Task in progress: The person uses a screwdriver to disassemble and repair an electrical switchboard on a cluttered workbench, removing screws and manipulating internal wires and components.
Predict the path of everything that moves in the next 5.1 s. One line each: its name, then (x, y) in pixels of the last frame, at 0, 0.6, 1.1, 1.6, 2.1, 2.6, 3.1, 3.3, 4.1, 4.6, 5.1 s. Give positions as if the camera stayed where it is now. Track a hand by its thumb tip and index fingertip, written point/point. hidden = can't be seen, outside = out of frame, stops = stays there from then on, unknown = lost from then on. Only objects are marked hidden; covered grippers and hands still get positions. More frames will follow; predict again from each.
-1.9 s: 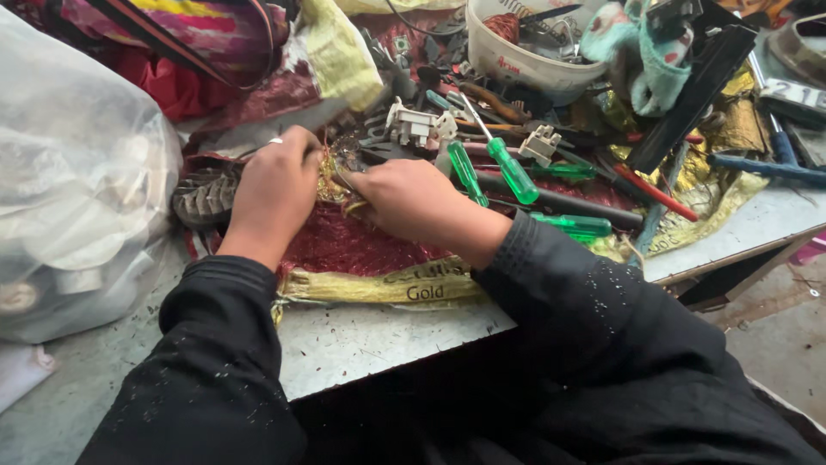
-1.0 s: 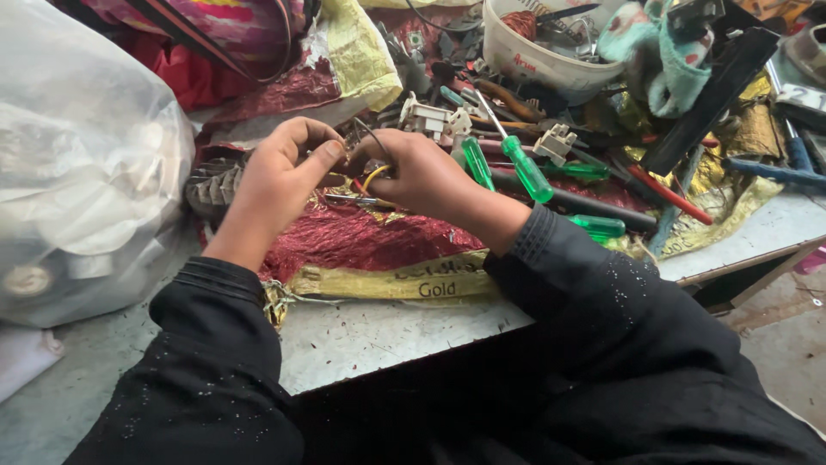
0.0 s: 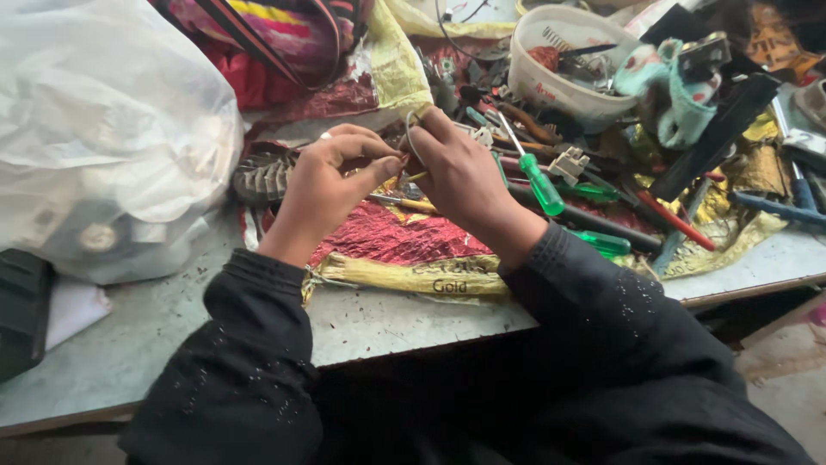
bunch of short colored wires: (409, 161) (356, 340) outside outside outside outside hidden hidden hidden hidden hidden
left hand: (395, 171)/(391, 161) (388, 403)/(358, 274) outside outside outside outside outside outside outside outside outside
right hand: (408, 172)/(410, 149) (352, 350)/(364, 327) outside outside outside outside outside outside outside unknown

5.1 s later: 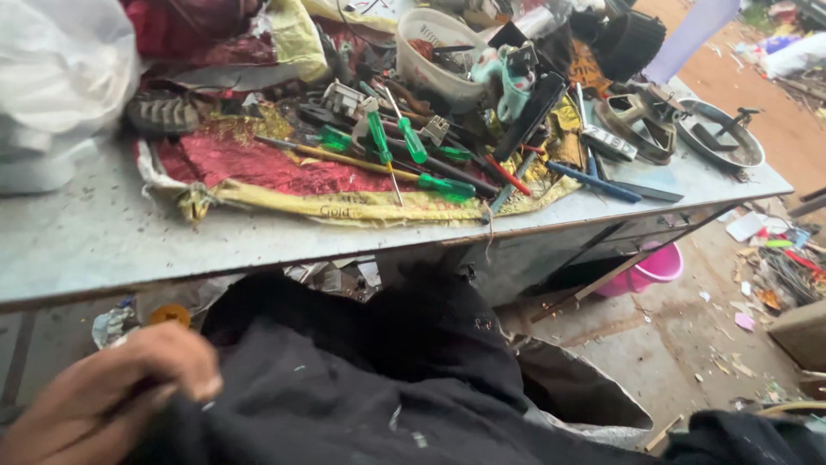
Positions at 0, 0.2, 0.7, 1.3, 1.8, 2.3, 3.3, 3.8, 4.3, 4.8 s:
white electrical socket block: (342, 99) (342, 99) (313, 120) (255, 137) (232, 121) (214, 117) (206, 116) (213, 127) (227, 141) (220, 136)
green screwdriver with yellow collar: (383, 151) (383, 151) (383, 151) (383, 151) (368, 122) (270, 130) (265, 164) (268, 163) (273, 177) (276, 169)
left hand: (171, 402)/(187, 393) (169, 393)/(181, 379) (267, 114)/(272, 100) (246, 108)/(281, 114) (209, 79)/(242, 111) (182, 66)/(234, 90) (169, 66)/(199, 97) (187, 79)/(210, 111) (210, 99)/(228, 121) (196, 93)/(216, 117)
right hand: (714, 186)/(710, 147) (660, 199)/(646, 167) (320, 121)/(322, 109) (306, 121)/(317, 100) (372, 106)/(380, 112) (306, 151)/(283, 134) (278, 171)/(267, 174) (277, 178)/(266, 164) (267, 196)/(251, 172) (292, 194)/(254, 156)

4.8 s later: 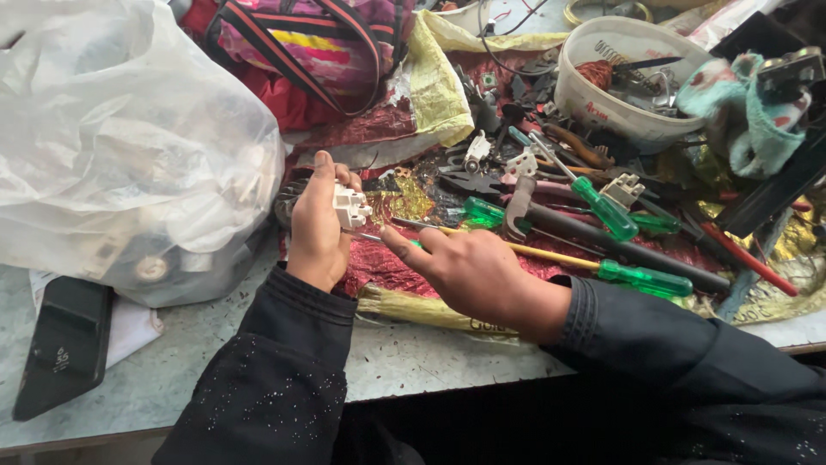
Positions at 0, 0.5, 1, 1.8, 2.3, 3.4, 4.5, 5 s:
green screwdriver with yellow collar: (413, 244) (405, 244) (383, 233) (389, 228) (389, 228) (406, 224) (395, 226) (401, 220)
left hand: (320, 156)/(343, 177) (320, 150)/(345, 172) (310, 150)/(336, 169) (312, 151)/(337, 170) (314, 150)/(342, 169) (307, 151)/(336, 169) (303, 151)/(331, 170) (310, 152)/(339, 170)
right hand: (432, 266)/(386, 227) (411, 260)/(395, 237) (419, 259)/(390, 227) (423, 251)/(398, 221) (421, 250)/(393, 218) (415, 238)/(425, 219) (424, 245)/(404, 219) (433, 234)/(405, 210)

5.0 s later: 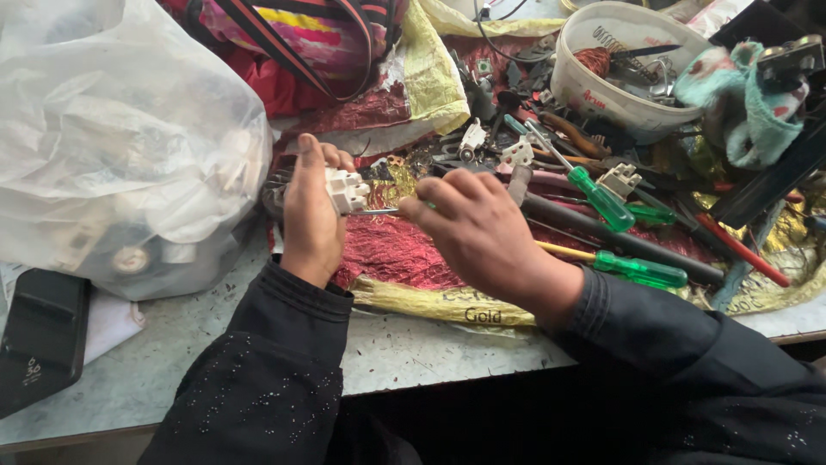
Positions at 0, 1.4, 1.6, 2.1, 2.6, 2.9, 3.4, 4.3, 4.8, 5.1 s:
white electrical socket block: (345, 191) (393, 193) (396, 196) (396, 197) (395, 196) (388, 195) (352, 199) (312, 184) stops
green screwdriver with yellow collar: (395, 212) (466, 175) (466, 175) (466, 175) (466, 175) (466, 175) (476, 170) (403, 211) (404, 223) (408, 223)
left hand: (299, 140)/(330, 160) (362, 166)/(377, 162) (363, 165)/(378, 163) (366, 167)/(381, 165) (363, 166)/(379, 167) (353, 162)/(370, 165) (299, 145)/(348, 164) (239, 142)/(311, 136) (234, 139)/(315, 136) (242, 136)/(321, 137)
right hand: (427, 226)/(399, 202) (407, 219)/(404, 209) (405, 219)/(404, 215) (404, 220)/(404, 214) (406, 220)/(408, 216) (408, 223)/(410, 210) (412, 228)/(403, 209) (404, 226)/(400, 203) (402, 246)/(386, 211) (402, 242)/(386, 209)

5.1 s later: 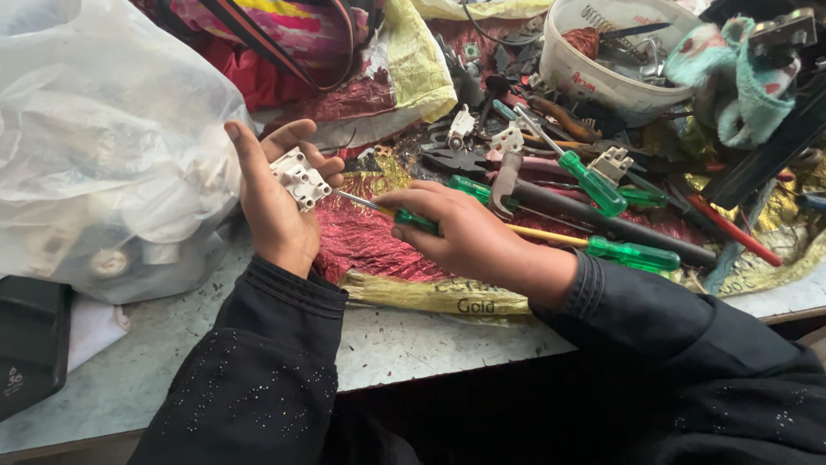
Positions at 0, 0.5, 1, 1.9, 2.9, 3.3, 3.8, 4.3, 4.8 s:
white electrical socket block: (299, 180) (308, 183) (333, 193) (347, 198) (336, 193) (338, 191) stops
green screwdriver with yellow collar: (398, 214) (400, 218) (408, 221) (388, 208) (394, 205) (406, 202) (398, 200) (400, 199) (410, 181)
left hand: (224, 130)/(307, 130) (239, 128)/(318, 136) (306, 137)/(359, 151) (330, 148)/(347, 164) (313, 140)/(338, 156) (312, 139)/(334, 157) (310, 138)/(331, 155) (308, 138)/(331, 156) (303, 134)/(330, 157)
right hand: (393, 235)/(375, 202) (398, 237)/(373, 203) (402, 243)/(390, 215) (431, 228)/(393, 200) (405, 214)/(399, 190) (405, 216)/(417, 198) (401, 214)/(414, 197) (404, 214)/(409, 192) (438, 184)/(423, 169)

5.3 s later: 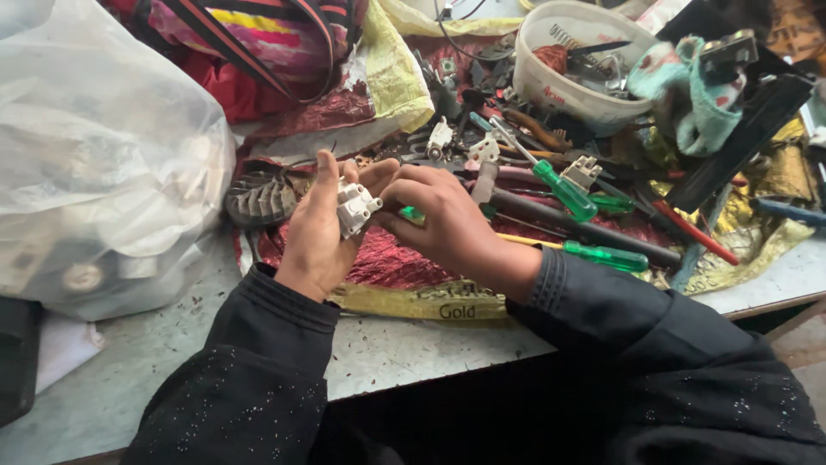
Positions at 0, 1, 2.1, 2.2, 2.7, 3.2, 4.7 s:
white electrical socket block: (356, 208) (365, 205) (370, 204) (371, 202) (373, 202) (375, 202) (364, 201)
left hand: (314, 156)/(348, 177) (325, 156)/(358, 174) (333, 153)/(368, 167) (334, 155)/(375, 163) (338, 154)/(387, 149) (339, 153)/(386, 148) (331, 155)/(372, 156)

